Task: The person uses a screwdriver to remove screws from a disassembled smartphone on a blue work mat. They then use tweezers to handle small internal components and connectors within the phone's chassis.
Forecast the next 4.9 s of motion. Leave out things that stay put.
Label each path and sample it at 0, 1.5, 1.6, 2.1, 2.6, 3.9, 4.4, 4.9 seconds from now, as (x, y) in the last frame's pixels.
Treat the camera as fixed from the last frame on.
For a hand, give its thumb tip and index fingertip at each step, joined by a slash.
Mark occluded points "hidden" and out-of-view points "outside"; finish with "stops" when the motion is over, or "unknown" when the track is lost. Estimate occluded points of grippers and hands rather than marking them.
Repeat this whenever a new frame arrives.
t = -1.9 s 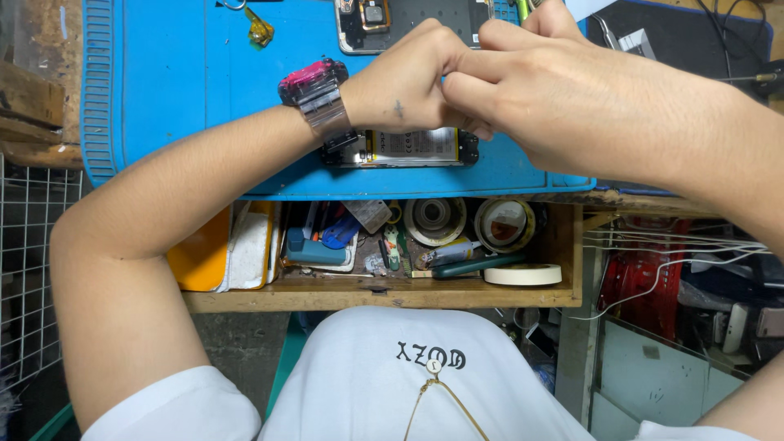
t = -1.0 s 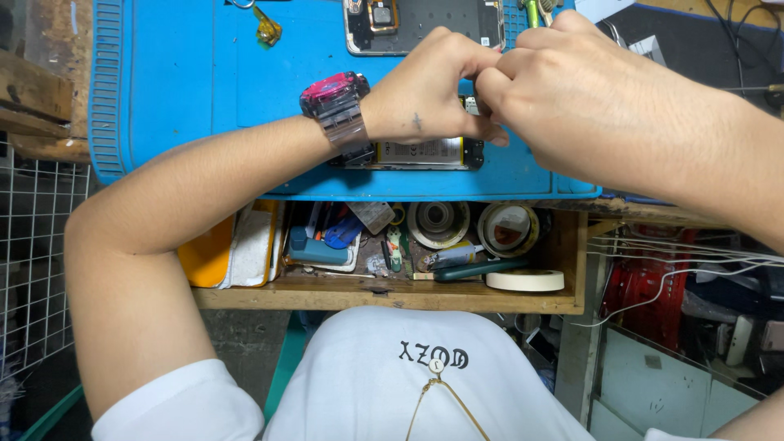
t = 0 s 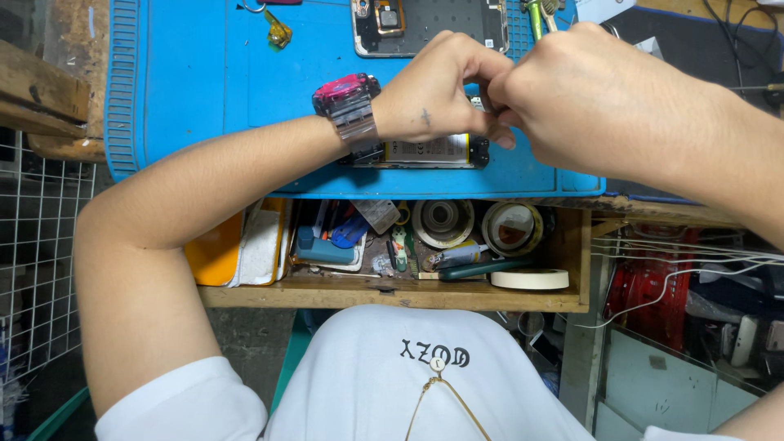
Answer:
left hand: (506, 145)/(514, 114) (503, 138)/(525, 109) (506, 125)/(534, 112) (507, 127)/(514, 105) (506, 132)/(528, 103) (498, 125)/(502, 107) (506, 143)/(532, 111) (498, 139)/(510, 119)
right hand: (546, 116)/(525, 109) (550, 116)/(515, 95) (554, 115)/(516, 92) (559, 123)/(519, 111) (546, 112)/(507, 91) (518, 127)/(537, 87) (516, 120)/(505, 91) (551, 128)/(514, 106)

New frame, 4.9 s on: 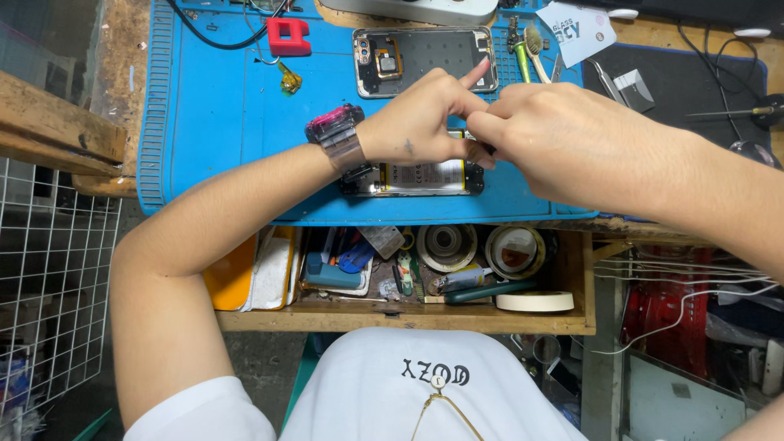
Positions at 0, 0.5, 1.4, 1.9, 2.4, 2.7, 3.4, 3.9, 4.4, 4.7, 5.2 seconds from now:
black precision screwdriver with yellow cap: (488, 148) hidden hidden (493, 149) (493, 145) (499, 143) (545, 100) (563, 65) (577, 38) (604, 67) (522, 150)
left hand: (487, 166)/(496, 147) (490, 159)/(486, 151) (490, 169)/(499, 143) (483, 169)/(481, 155) (466, 169)/(480, 151) (460, 171)/(470, 158) (476, 174)/(469, 160) (479, 147)/(483, 128) (421, 68)/(431, 45) (425, 79)/(437, 63) (441, 103)/(448, 81)
right hand: (532, 153)/(497, 135) (515, 157)/(521, 143) (495, 156)/(495, 128) (503, 163)/(487, 150) (499, 162)/(493, 149) (507, 167)/(498, 140) (548, 117)/(541, 94) (609, 29)/(619, 12) (575, 46)/(596, 22) (610, 75)/(586, 59) (512, 153)/(544, 116)

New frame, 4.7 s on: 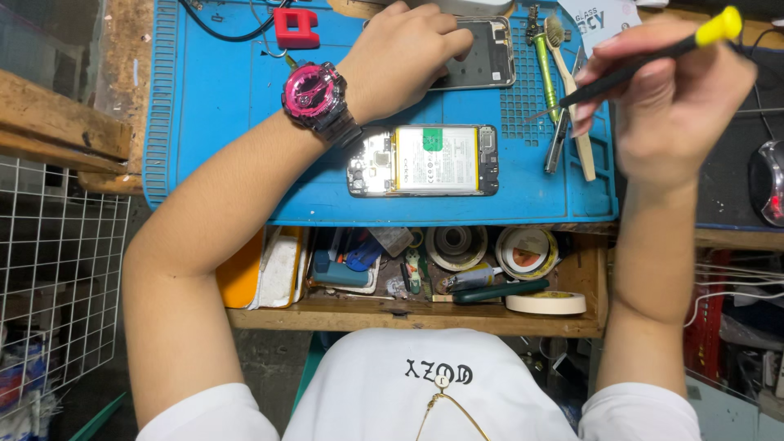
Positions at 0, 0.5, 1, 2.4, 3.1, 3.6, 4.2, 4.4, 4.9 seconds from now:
black precision screwdriver with yellow cap: (635, 67) (539, 152) (538, 148) stops
left hand: (439, 71)/(452, 54) (455, 98)/(464, 74) (464, 105)/(477, 85) (519, 167)/(528, 114) (529, 169)/(527, 119) (526, 169)/(557, 106) (526, 166)/(560, 106) (529, 168)/(552, 105) (521, 173)/(541, 102)
right hand: (641, 78)/(614, 57) (528, 154)/(565, 118) (526, 151)/(562, 114) (509, 158)/(544, 129) (516, 156)/(543, 137) (513, 156)/(545, 137) (515, 153)/(535, 138) (518, 147)/(539, 136) (525, 142)/(540, 129)

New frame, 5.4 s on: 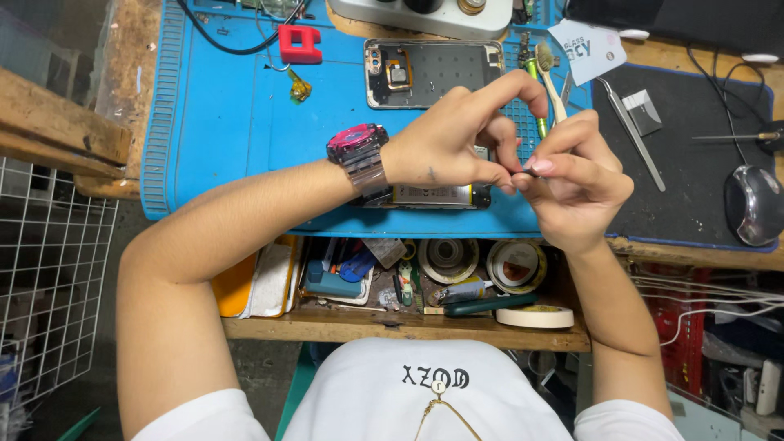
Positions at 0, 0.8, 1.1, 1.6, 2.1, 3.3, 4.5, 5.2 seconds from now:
black precision screwdriver with yellow cap: (529, 172) (524, 167) (525, 169) (530, 159) (522, 160) (559, 145) (617, 132) (600, 131)
left hand: (510, 182)/(538, 115) (501, 180)/(558, 84) (506, 178)/(548, 106) (500, 180)/(560, 89) (484, 182)/(541, 108) (476, 191)/(483, 175) (497, 176)/(497, 154) (487, 180)/(483, 168)
right hand: (511, 175)/(534, 158) (515, 165)/(532, 148) (507, 178)/(531, 159) (523, 159)/(535, 137) (518, 165)/(531, 132) (533, 154)/(601, 115) (588, 141)/(676, 106) (573, 142)/(648, 100)

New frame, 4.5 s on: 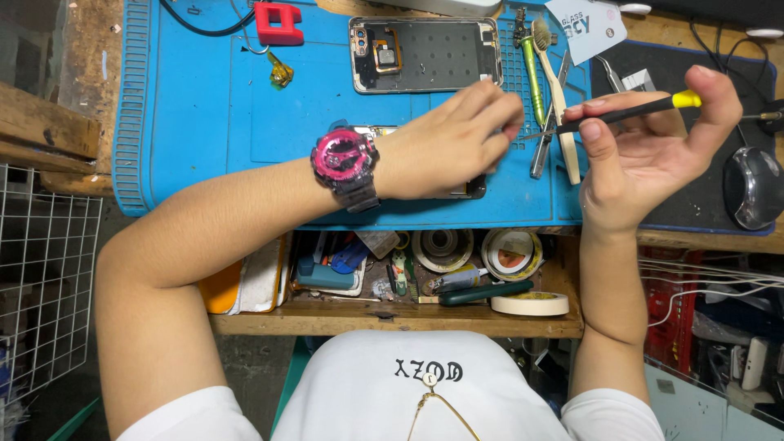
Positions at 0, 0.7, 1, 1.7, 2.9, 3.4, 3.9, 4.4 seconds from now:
black precision screwdriver with yellow cap: (619, 115) (601, 115) (605, 115) (605, 115) (531, 155) (523, 176) (520, 168) (518, 171)
left hand: (493, 164)/(492, 140) (482, 169)/(478, 156) (494, 173)/(493, 157) (483, 177)/(477, 164) (408, 45)/(422, 22) (408, 54)/(419, 35) (497, 180)/(562, 94) (502, 188)/(552, 119)
right hand: (587, 125)/(682, 86) (572, 127)/(652, 81) (572, 125)/(655, 75) (581, 125)/(665, 74) (510, 159)/(554, 118) (498, 178)/(530, 155) (506, 175)/(537, 157) (508, 177)/(532, 157)

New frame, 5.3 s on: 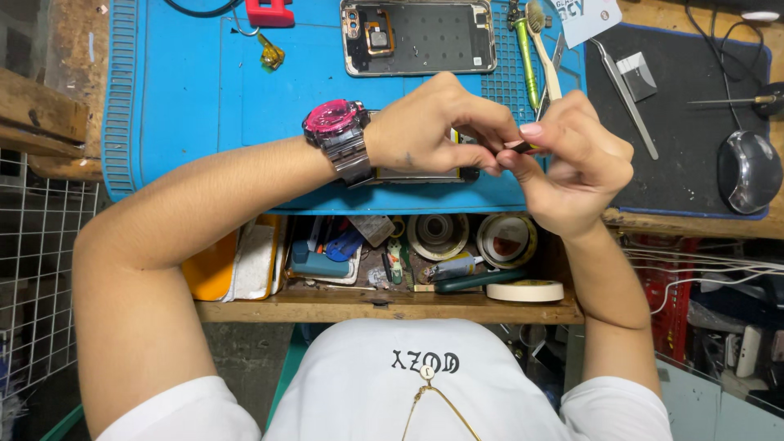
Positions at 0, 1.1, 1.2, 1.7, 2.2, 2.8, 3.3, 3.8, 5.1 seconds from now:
black precision screwdriver with yellow cap: (522, 147) (520, 151) (517, 152) (517, 153) (514, 149) (516, 154) (521, 150) (520, 148) (608, 127)
left hand: (490, 162)/(512, 147) (495, 161)/(497, 104) (503, 169)/(495, 106) (486, 169)/(541, 78) (500, 174)/(509, 108) (501, 173)/(537, 94) (491, 160)/(556, 64) (488, 166)/(555, 69) (463, 113)/(446, 98)
right hand: (496, 150)/(524, 128) (498, 151)/(519, 137) (498, 151)/(518, 135) (503, 149)/(520, 130) (496, 151)/(512, 134) (500, 163)/(525, 139) (504, 152)/(521, 130) (505, 155)/(525, 127) (590, 139)/(686, 101)

